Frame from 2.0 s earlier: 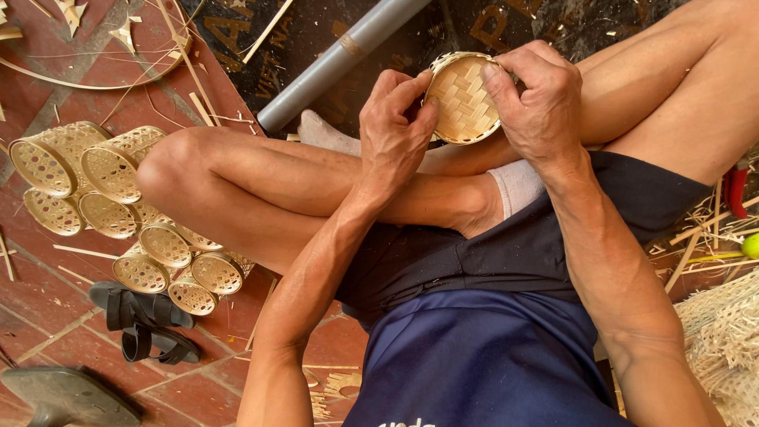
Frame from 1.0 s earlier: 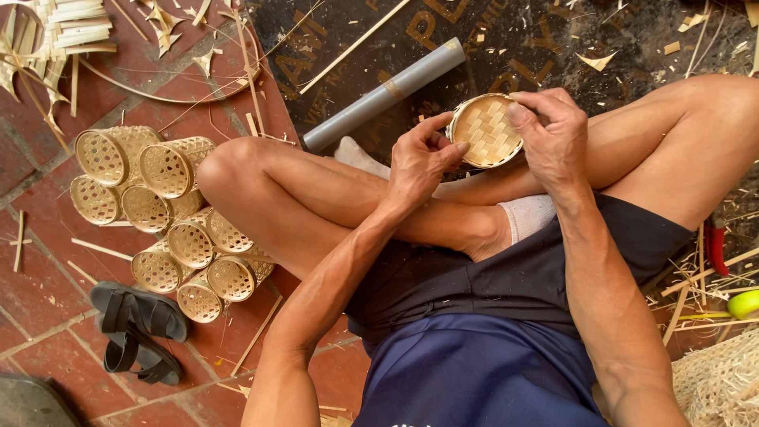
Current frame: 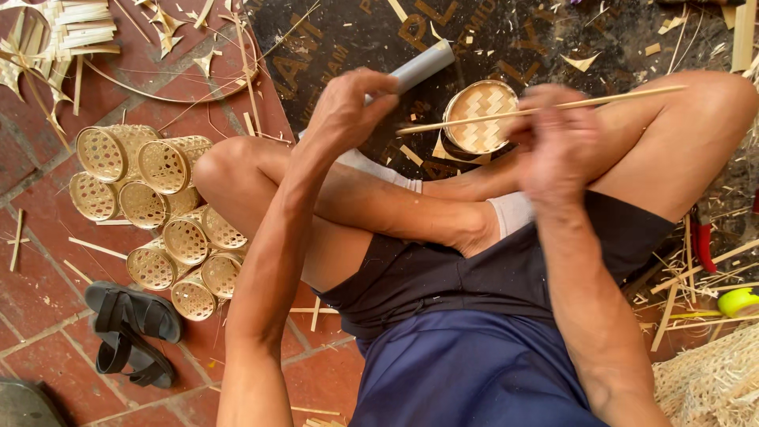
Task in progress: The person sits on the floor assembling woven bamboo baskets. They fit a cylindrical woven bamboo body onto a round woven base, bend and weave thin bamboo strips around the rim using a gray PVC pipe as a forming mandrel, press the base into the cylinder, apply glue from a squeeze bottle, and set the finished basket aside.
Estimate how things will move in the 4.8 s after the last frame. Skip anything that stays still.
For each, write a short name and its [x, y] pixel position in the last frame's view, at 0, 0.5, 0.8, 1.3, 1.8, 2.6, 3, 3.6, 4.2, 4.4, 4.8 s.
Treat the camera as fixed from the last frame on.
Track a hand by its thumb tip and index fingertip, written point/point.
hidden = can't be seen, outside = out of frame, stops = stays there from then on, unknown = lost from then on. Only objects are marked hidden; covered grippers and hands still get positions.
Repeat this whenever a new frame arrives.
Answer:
gray PVC pipe: [397, 81] [451, 41] [464, 91] [441, 120] [454, 130] [543, 227] [475, 161] [437, 152] [352, 135] [349, 144] [358, 143]
thin bamboo strip: [540, 110] [602, 116] [581, 140] [551, 219] [533, 162] [520, 219] [499, 212] [425, 183] outside hidden hidden
left hand: [399, 120]/[399, 97] [429, 108]/[421, 63] [450, 117]/[466, 99] [427, 129]/[457, 143] [429, 156]/[468, 149] [496, 232]/[499, 221] [456, 175]/[467, 190] [417, 159]/[447, 169] [318, 105]/[346, 105] [309, 115]/[340, 111] [317, 107]/[346, 108]
right hand: [540, 98]/[534, 95] [652, 119]/[630, 126] [662, 143]/[638, 149] [749, 302]/[727, 301] [718, 143]/[698, 153] [451, 111]/[463, 119] [565, 248]/[575, 243] [530, 153]/[521, 159] outside outside outside

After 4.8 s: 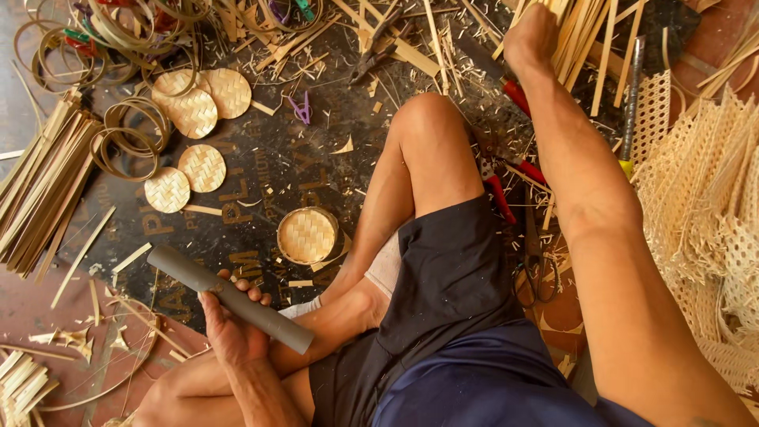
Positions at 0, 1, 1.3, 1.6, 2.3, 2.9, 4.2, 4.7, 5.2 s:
gray PVC pipe: [231, 299] [330, 225] [321, 240] [335, 259] [340, 257] [343, 250] [295, 237] [217, 256] [222, 296]
thin bamboo strip: hidden [413, 206] [424, 238] [394, 233] [375, 273] [345, 242] [293, 244] [266, 131] [366, 310]
left hand: [200, 294]/[224, 275] [328, 242]/[349, 227] [311, 255]/[346, 249] [328, 286]/[352, 259] [326, 286]/[356, 266] [365, 266]/[340, 232] [308, 261]/[267, 216] [244, 262]/[215, 248] [341, 303]/[332, 275]
right hand: [531, 25]/[514, 29] [384, 214]/[390, 217] [498, 194]/[484, 194] [414, 136]/[413, 145] [414, 262]/[413, 261] [356, 276]/[352, 261] [322, 252]/[306, 216] [321, 155]/[321, 160] [363, 283]/[363, 283]

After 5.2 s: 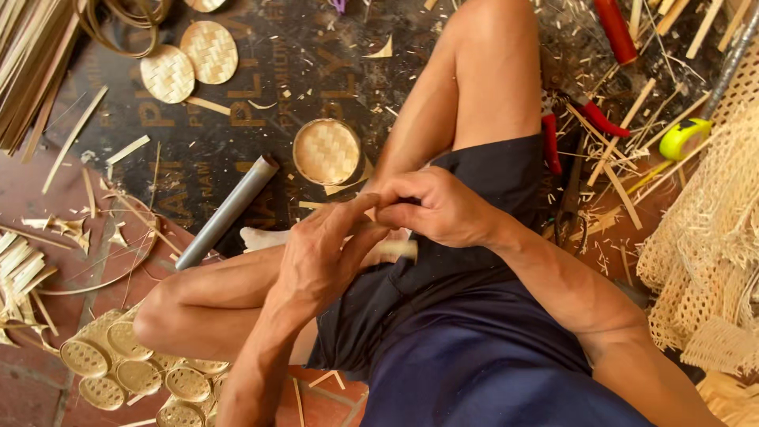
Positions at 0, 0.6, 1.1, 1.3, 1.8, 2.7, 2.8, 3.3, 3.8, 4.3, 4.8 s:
thin bamboo strip: [391, 246] [399, 234] [361, 249] [377, 258] [370, 266] [402, 276] [418, 269] [453, 285] [462, 284] [485, 308] [477, 283]
red-handled knife: [612, 24] [560, 111] [522, 176] [507, 201] [419, 274] [435, 286] [454, 285] [430, 267] [418, 253] [409, 239] [405, 199]
left hand: [365, 233]/[358, 200] [383, 237]/[383, 218] [348, 238]/[356, 213] [372, 248]/[380, 227] [375, 276]/[386, 257] [419, 296]/[429, 274] [416, 270]/[408, 242] [408, 263]/[391, 240] [399, 243]/[387, 228] [400, 238]/[390, 219] [394, 248]/[358, 223]

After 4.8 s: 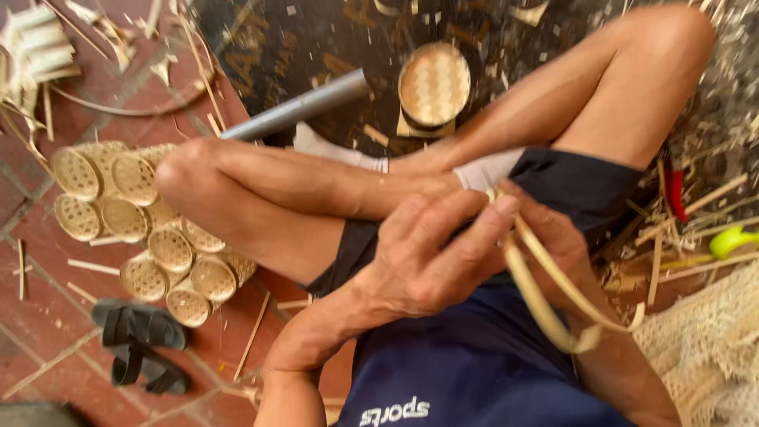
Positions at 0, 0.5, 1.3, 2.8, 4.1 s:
thin bamboo strip: [540, 302] [338, 60] [516, 184] [528, 170] [525, 121]
split-off bamboo strip: hidden outside [303, 48] stops
red-handled knife: [498, 193] [666, 190] hidden hidden [729, 141]
red-handled pruning shears: [675, 190] hidden hidden [594, 273] [718, 220]
left hand: [488, 234]/[482, 196] outside [440, 200]/[446, 178] [522, 235]/[522, 227] [505, 222]/[505, 215]
right hand: [518, 253]/[512, 212] [684, 83]/[727, 14] [574, 114]/[557, 110] [563, 288]/[601, 231] [671, 215]/[694, 203]

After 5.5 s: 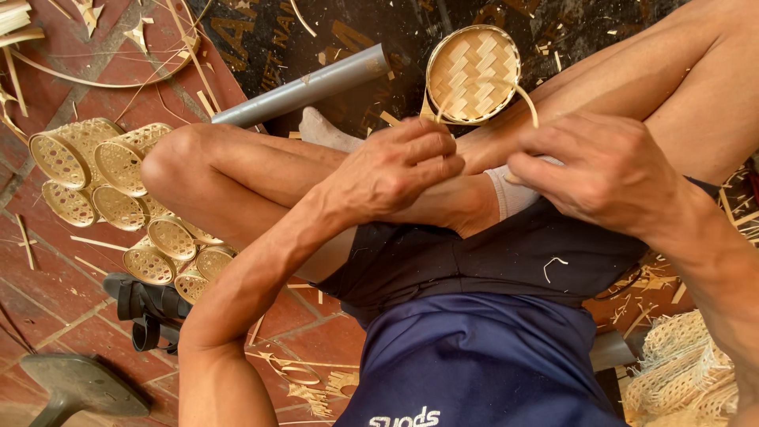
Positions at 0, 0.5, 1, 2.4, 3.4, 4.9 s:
thin bamboo strip: [504, 81] [475, 31] [474, 33] [478, 41] hidden hidden
left hand: [441, 180]/[461, 161] [457, 139]/[468, 113] [470, 122]/[471, 109] [462, 143]/[460, 125] [461, 134]/[458, 132] [460, 126]/[462, 108]
right hand: [528, 171]/[525, 162] [505, 138]/[497, 123] [499, 128]/[495, 120] [490, 115]/[496, 112] [504, 116]/[496, 115] [493, 106]/[505, 113]

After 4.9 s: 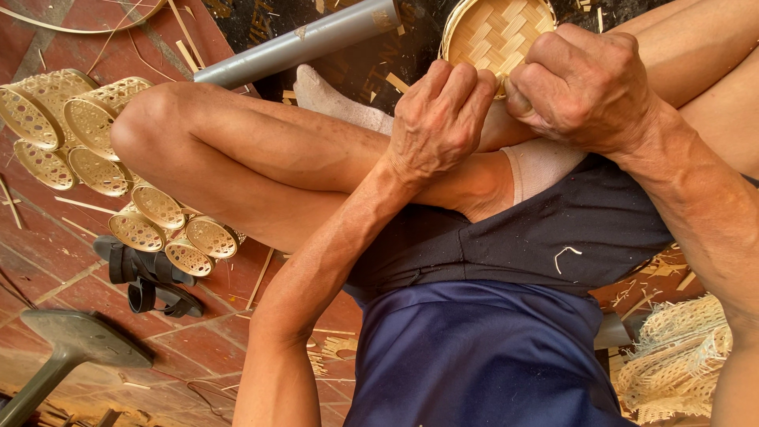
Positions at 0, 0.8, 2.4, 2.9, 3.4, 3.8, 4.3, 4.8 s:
woven bamboo basket with herringbone base: [498, 40] [499, 41] [504, 21] [503, 34] [513, 44] [508, 48] [504, 58] [563, 155]
left hand: [478, 95]/[484, 73] [478, 104]/[494, 82] [484, 93]/[498, 69] [469, 4]/outside [471, 49]/outside [478, 121]/[490, 94] [484, 135]/[492, 110] [459, 250]/[448, 256]

